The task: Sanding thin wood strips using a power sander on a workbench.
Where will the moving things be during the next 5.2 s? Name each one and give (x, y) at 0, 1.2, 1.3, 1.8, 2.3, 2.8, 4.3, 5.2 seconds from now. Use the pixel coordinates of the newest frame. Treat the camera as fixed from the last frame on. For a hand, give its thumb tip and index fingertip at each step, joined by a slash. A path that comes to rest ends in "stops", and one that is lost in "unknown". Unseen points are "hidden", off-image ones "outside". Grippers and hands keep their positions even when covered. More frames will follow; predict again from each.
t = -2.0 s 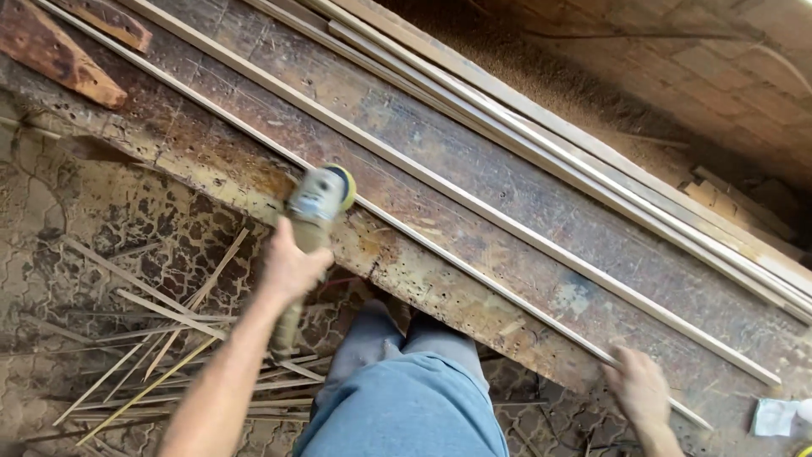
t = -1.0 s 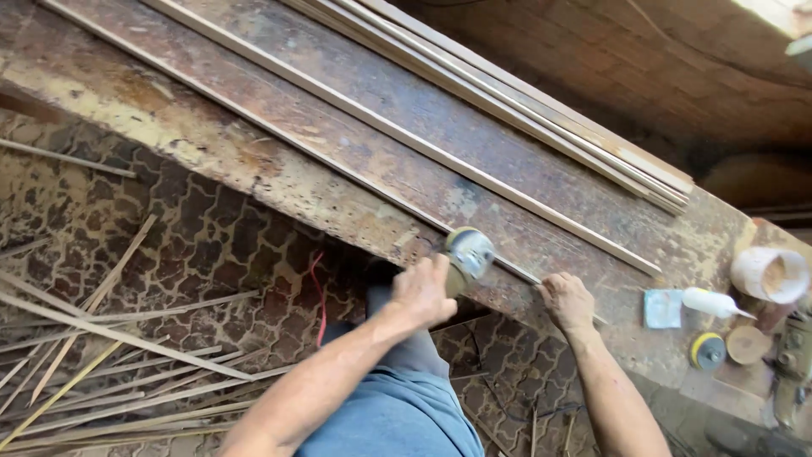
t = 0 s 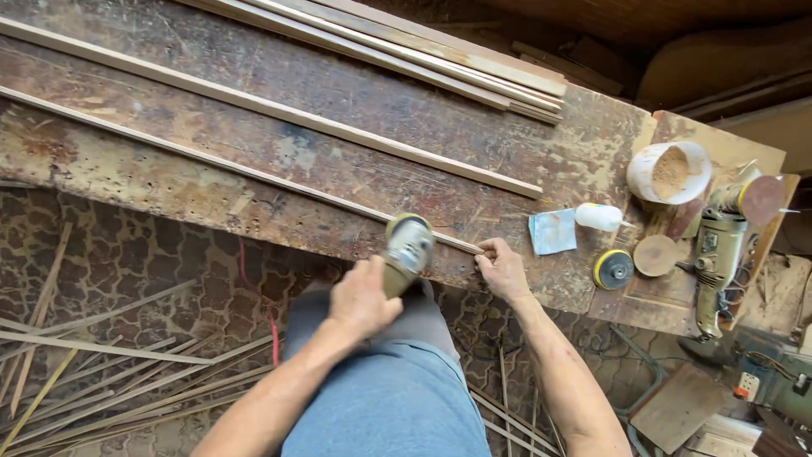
handheld power sander with yellow pad: (396, 274) (291, 294) (307, 293) (447, 290) (355, 268) (210, 237) outside (6, 163)
long thin wood strip: (133, 136) (106, 133) (127, 136) (163, 157) (128, 145) (140, 148) (127, 142) (111, 135)
left hand: (394, 302)/(374, 269) (311, 307)/(283, 290) (326, 307)/(297, 289) (443, 319)/(429, 280) (354, 294)/(334, 266) (232, 250)/(200, 235) outside (7, 190)/outside
right hand: (478, 258)/(482, 249) (496, 247)/(504, 253) (497, 246)/(502, 250) (496, 262)/(500, 251) (490, 260)/(504, 254) (493, 258)/(506, 252) (331, 205)/(342, 198) (197, 167)/(209, 159)

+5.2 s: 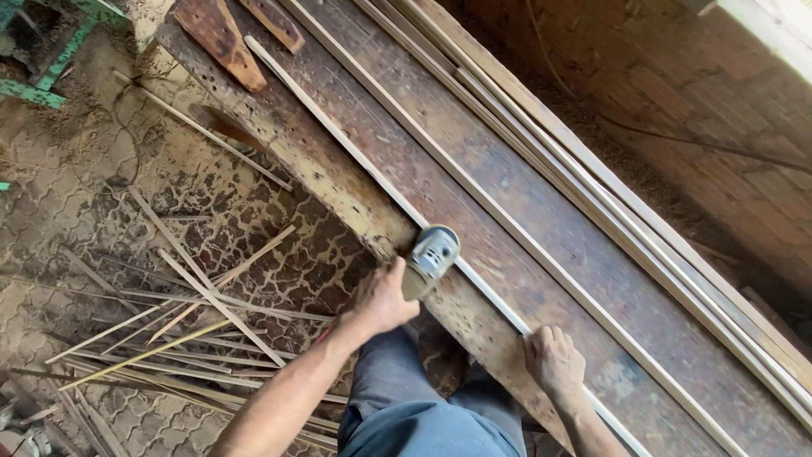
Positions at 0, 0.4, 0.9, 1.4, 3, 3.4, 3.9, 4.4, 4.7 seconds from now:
handheld power sander with yellow pad: (416, 277) (268, 137) (260, 94) (307, 150) hidden (253, 304) (268, 289) (245, 286) (227, 263)
long thin wood strip: (501, 218) (501, 218) (501, 218) (501, 218) (501, 218) (466, 208) (484, 313) (482, 308) (473, 287)
left hand: (412, 303)/(401, 262) (275, 155)/(252, 121) (263, 112)/(254, 92) (308, 167)/(296, 138) unknown
right hand: (526, 341)/(541, 343) (532, 367)/(543, 359) (536, 371)/(549, 363) (530, 362)/(540, 357) (576, 385)/(594, 371) (536, 285)/(541, 280) (519, 372)/(536, 352) (513, 350)/(516, 330) (506, 340)/(510, 322)

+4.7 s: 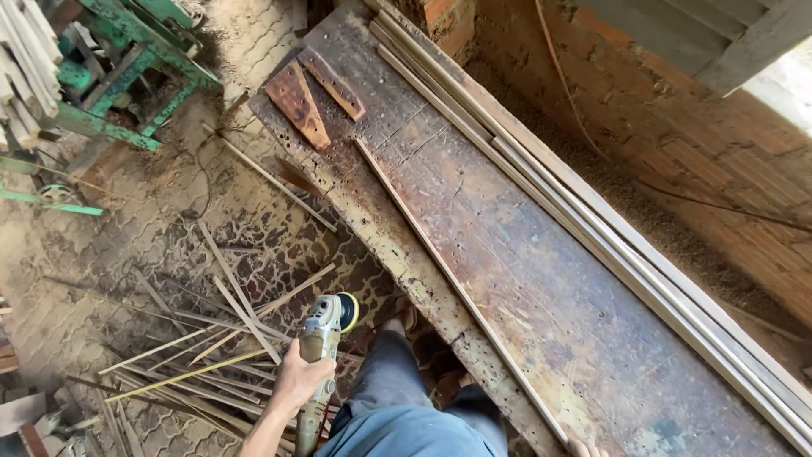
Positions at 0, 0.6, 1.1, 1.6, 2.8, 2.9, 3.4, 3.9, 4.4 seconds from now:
handheld power sander with yellow pad: (316, 350) (259, 144) (296, 113) (407, 271) (466, 363) (496, 411) outside outside outside
long thin wood strip: (518, 373) (493, 327) (476, 294) (470, 279) (466, 280) (470, 292) (540, 376) (524, 375) (539, 406)
left hand: (331, 367)/(320, 350) (266, 155)/(257, 138) (296, 128)/(288, 106) (402, 293)/(392, 251) (458, 388)/(446, 352) (489, 434)/(478, 389) outside outside outside

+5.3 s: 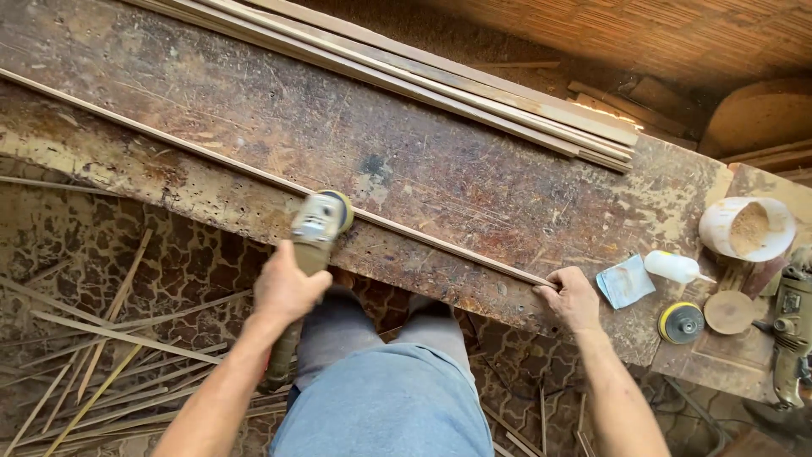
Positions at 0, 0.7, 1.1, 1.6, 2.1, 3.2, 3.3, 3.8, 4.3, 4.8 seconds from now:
handheld power sander with yellow pad: (310, 254) (322, 294) (498, 320) (433, 293) (204, 214) (118, 177) (82, 157) outside (144, 167) outside
long thin wood strip: (216, 156) (231, 182) (279, 199) (200, 164) (195, 154) (191, 142) (188, 137) (183, 136) (204, 139) (230, 145)
left hand: (322, 280)/(297, 257) (338, 316)/(307, 294) (484, 347)/(480, 309) (430, 327)/(420, 286) (211, 235)/(193, 212) (122, 196)/(104, 167) (88, 172)/(63, 142) (1, 146)/outside (153, 196)/(122, 150) outside
right hand: (536, 287)/(551, 279) (546, 296)/(555, 284) (569, 294)/(564, 284) (526, 292)/(536, 283) (407, 239)/(415, 233) (285, 185)/(292, 177) (277, 181)/(284, 172) (277, 177)/(287, 169) (243, 159)/(245, 155) (248, 157)/(257, 148)

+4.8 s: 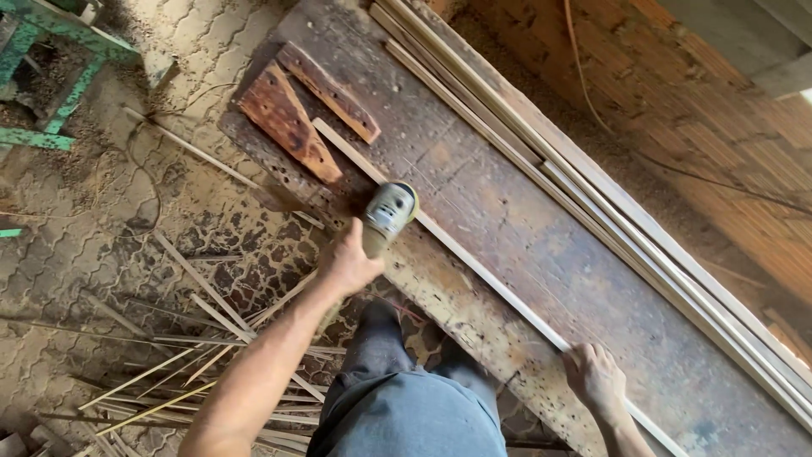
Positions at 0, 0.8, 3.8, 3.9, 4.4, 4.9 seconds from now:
handheld power sander with yellow pad: (376, 236) (323, 186) hidden (374, 412) (372, 355) (298, 269)
long thin wood strip: (533, 317) (534, 334) hidden hidden hidden hidden
shorter thin wood strip: (691, 317) (691, 317) (650, 370) (623, 372) (569, 348) (544, 370)
left hand: (377, 258)/(364, 229) (329, 207)/(311, 177) unknown
right hand: (566, 357)/(576, 351) (573, 384)/(581, 377) (630, 344)/(641, 339) (621, 374)/(628, 362) (588, 370)/(594, 374) (542, 369)/(556, 366)

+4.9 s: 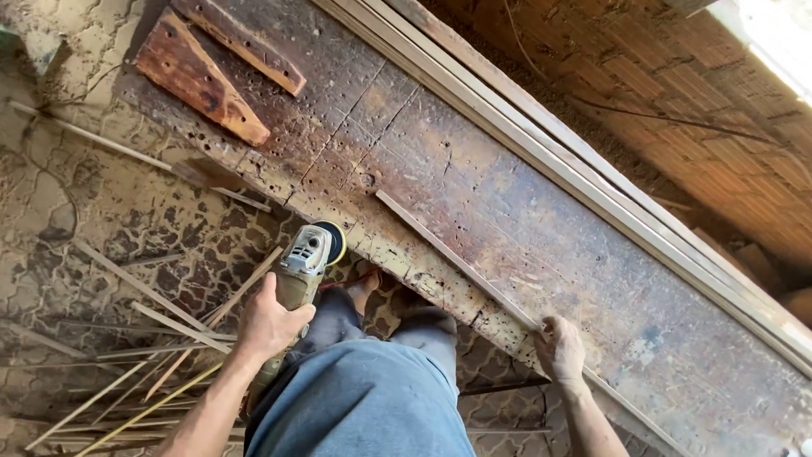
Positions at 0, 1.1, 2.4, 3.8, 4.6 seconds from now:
handheld power sander with yellow pad: (297, 287) (374, 237) (285, 206) (558, 348) (333, 219)
shorter thin wood strip: (533, 326) (516, 309) (403, 194) (381, 187) (388, 181)
left hand: (310, 307)/(284, 282) (382, 258)/(361, 226) (299, 229)/(274, 204) (543, 369)/(545, 334) (350, 242)/(325, 211)
right hand: (533, 329)/(545, 325) (542, 338)/(542, 333) (525, 278)/(543, 271) (609, 331)/(598, 321) (600, 326)/(603, 321)

